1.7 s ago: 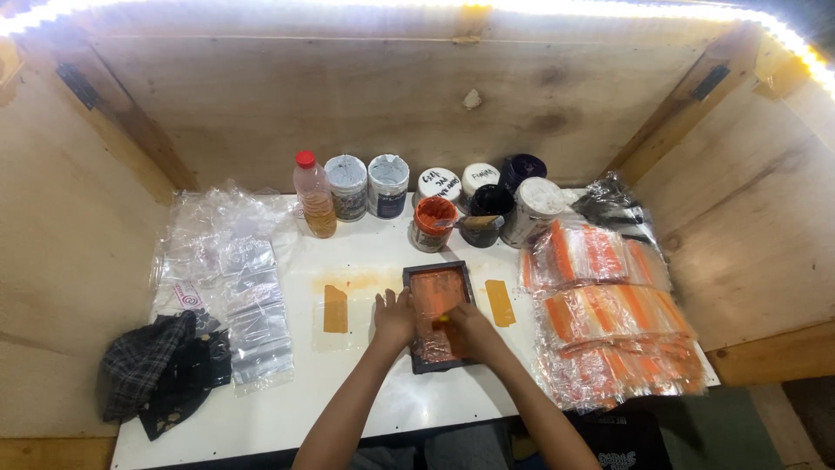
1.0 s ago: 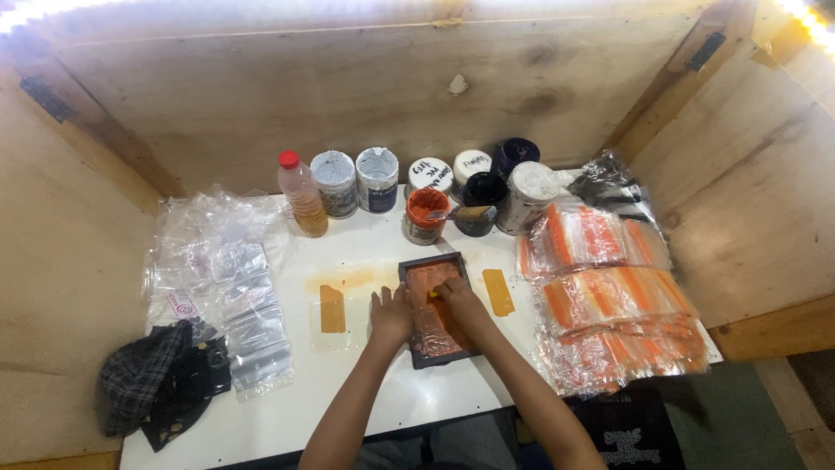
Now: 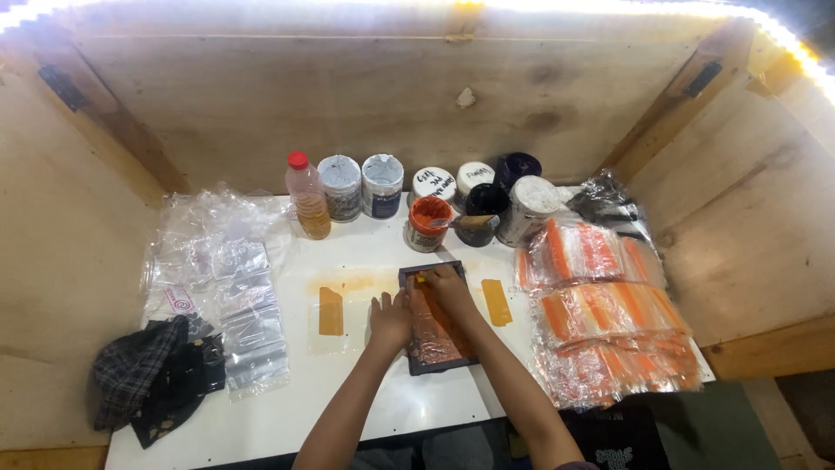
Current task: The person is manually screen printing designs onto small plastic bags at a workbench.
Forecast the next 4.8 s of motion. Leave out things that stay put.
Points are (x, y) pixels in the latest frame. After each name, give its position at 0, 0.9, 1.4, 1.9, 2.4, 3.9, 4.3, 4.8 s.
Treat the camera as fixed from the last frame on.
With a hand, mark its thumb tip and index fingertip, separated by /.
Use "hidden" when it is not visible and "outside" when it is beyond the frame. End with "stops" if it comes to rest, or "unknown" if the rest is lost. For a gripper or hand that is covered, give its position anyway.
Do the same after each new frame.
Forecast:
small yellow squeegee: (421, 278) (440, 336) (441, 273) (441, 297) (447, 336) (445, 334) (438, 270) (441, 302)
right hand: (420, 283)/(419, 275) (443, 343)/(440, 334) (446, 275)/(441, 270) (443, 303)/(443, 298) (448, 345)/(447, 338) (445, 344)/(446, 335) (445, 274)/(441, 269) (452, 308)/(444, 301)

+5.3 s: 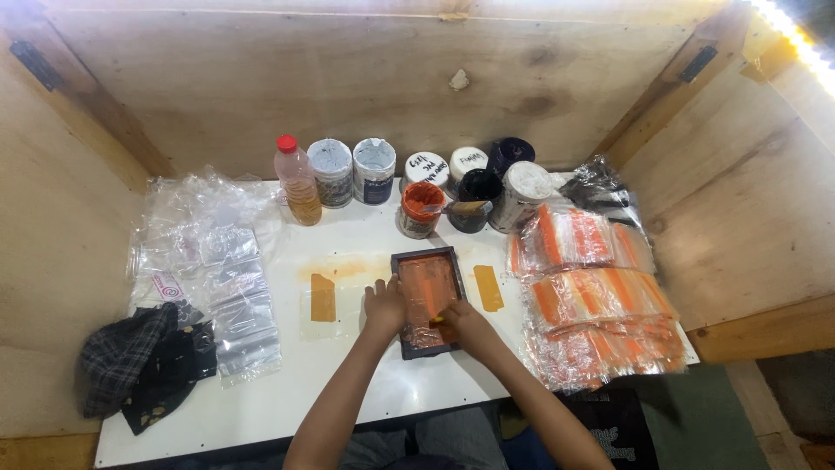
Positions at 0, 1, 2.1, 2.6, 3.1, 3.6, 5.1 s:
small yellow squeegee: (438, 319) (424, 292) (432, 265) (445, 313) (431, 275) (419, 271) (436, 281)
right hand: (446, 329)/(441, 317) (433, 296)/(426, 293) (443, 265)/(435, 263) (449, 320)/(448, 311) (441, 287)/(433, 273) (425, 274)/(422, 270) (444, 292)/(439, 282)

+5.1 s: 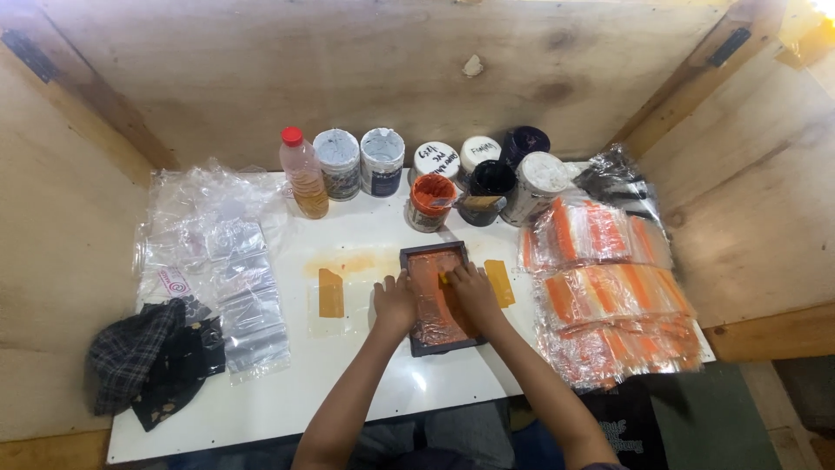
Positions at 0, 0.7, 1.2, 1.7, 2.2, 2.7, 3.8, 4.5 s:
small yellow squeegee: (445, 278) (455, 308) (428, 260) (442, 300) (449, 317) (417, 261) (447, 287) (433, 266)
right hand: (453, 290)/(448, 280) (463, 318)/(455, 306) (433, 260)/(426, 257) (446, 311)/(440, 299) (458, 327)/(452, 316) (426, 265)/(418, 259) (450, 295)/(448, 287) (443, 267)/(435, 265)

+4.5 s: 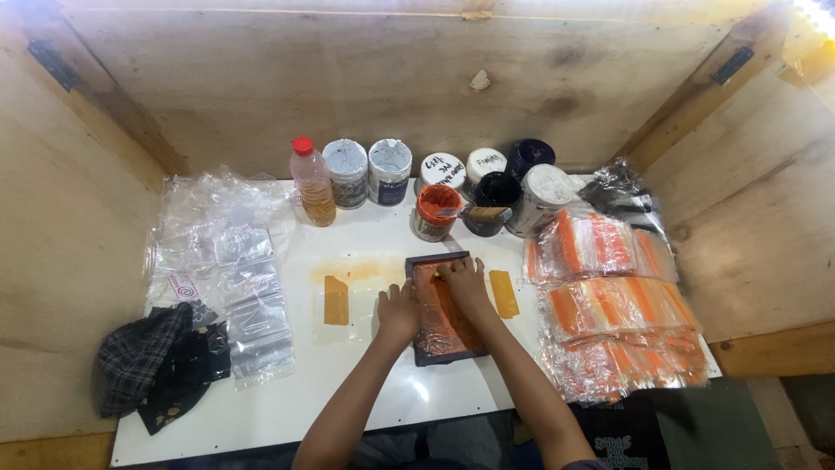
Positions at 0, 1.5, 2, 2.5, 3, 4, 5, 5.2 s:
small yellow squeegee: (438, 274) (450, 287) (459, 331) (435, 266) (433, 297) (440, 274) (455, 306) (450, 270)
right hand: (448, 275)/(440, 274) (459, 291)/(453, 288) (465, 336)/(460, 329) (438, 268)/(435, 263) (432, 304)/(429, 299) (439, 277)/(437, 272) (458, 322)/(453, 308) (460, 275)/(452, 269)

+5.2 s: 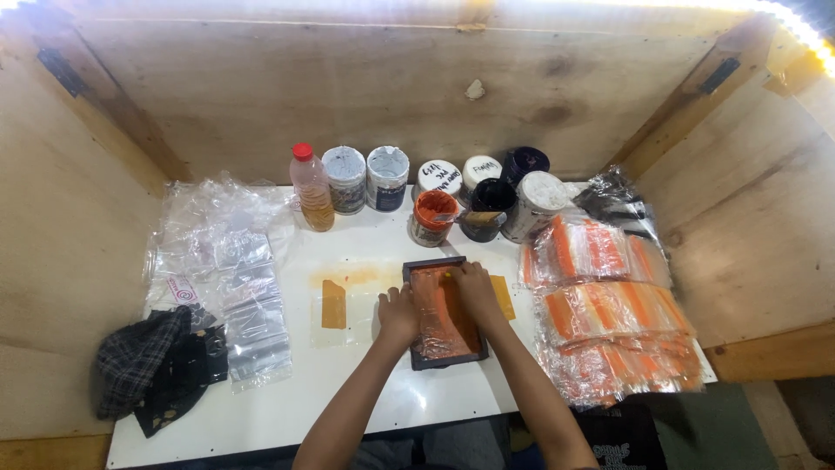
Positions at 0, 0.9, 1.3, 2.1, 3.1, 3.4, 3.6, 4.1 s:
small yellow squeegee: (447, 274) (452, 325) (449, 306) (431, 279) (447, 297) (425, 266) (423, 266) (439, 271)
right hand: (457, 279)/(449, 273) (459, 333)/(453, 323) (457, 315)/(449, 306) (437, 281)/(432, 277) (453, 310)/(450, 296) (431, 267)/(427, 264) (429, 269)/(424, 267) (443, 274)/(440, 267)

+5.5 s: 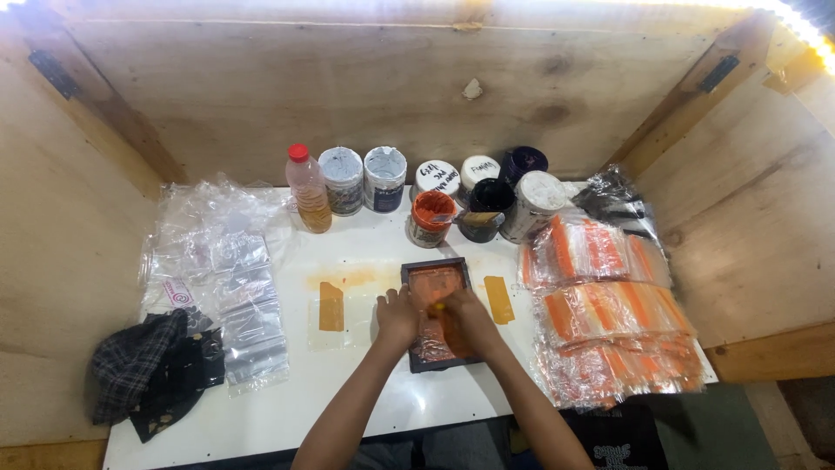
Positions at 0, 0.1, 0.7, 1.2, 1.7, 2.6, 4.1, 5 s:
dark screen printing frame with orange ink: (441, 315) (441, 315) (441, 315) (441, 315) (441, 315) (441, 315) (442, 314) (492, 303)
small yellow squeegee: (440, 307) (442, 286) (430, 289) (439, 328) (446, 279) (449, 339) (436, 265) (489, 253)
right hand: (438, 323)/(432, 308) (438, 289)/(436, 284) (429, 297)/(428, 293) (446, 339)/(439, 327) (455, 284)/(447, 276) (458, 342)/(450, 334) (471, 310)/(478, 294) (523, 311)/(530, 296)

